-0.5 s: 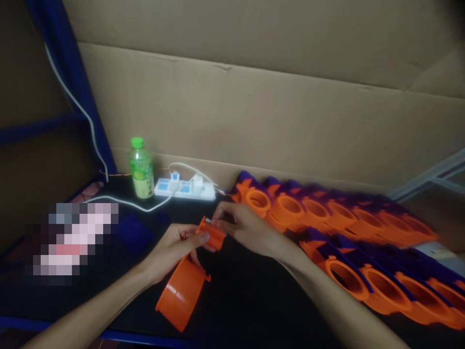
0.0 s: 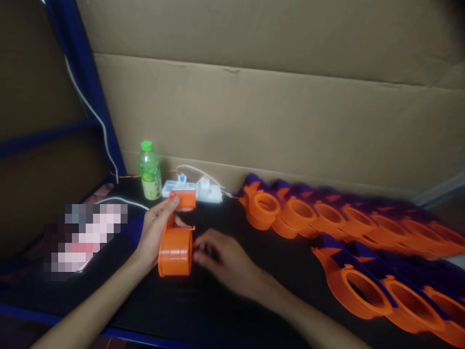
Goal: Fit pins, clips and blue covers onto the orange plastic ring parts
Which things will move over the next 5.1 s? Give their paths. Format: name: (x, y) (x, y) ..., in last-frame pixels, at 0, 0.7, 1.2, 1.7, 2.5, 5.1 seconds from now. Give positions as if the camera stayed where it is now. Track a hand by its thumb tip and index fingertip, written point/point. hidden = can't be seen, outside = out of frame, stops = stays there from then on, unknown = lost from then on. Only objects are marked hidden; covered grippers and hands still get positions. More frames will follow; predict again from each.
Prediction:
orange plastic ring part: (177, 242) (195, 256) (198, 262) (174, 238) (181, 251) hidden
small metal blade strip: (211, 216) (197, 204) (201, 207) hidden hidden hidden
small dark blue clip: hidden (213, 212) (199, 214) (205, 210) (214, 206) (197, 216)
left hand: (179, 197)/(185, 207) (198, 214)/(197, 212) (205, 220)/(204, 217) (170, 195)/(175, 198) (185, 204)/(187, 210) unknown
right hand: (195, 252)/(198, 249) (224, 218)/(220, 209) (209, 219)/(200, 211) (193, 217)/(187, 211) (212, 209)/(208, 208) (208, 222)/(202, 221)

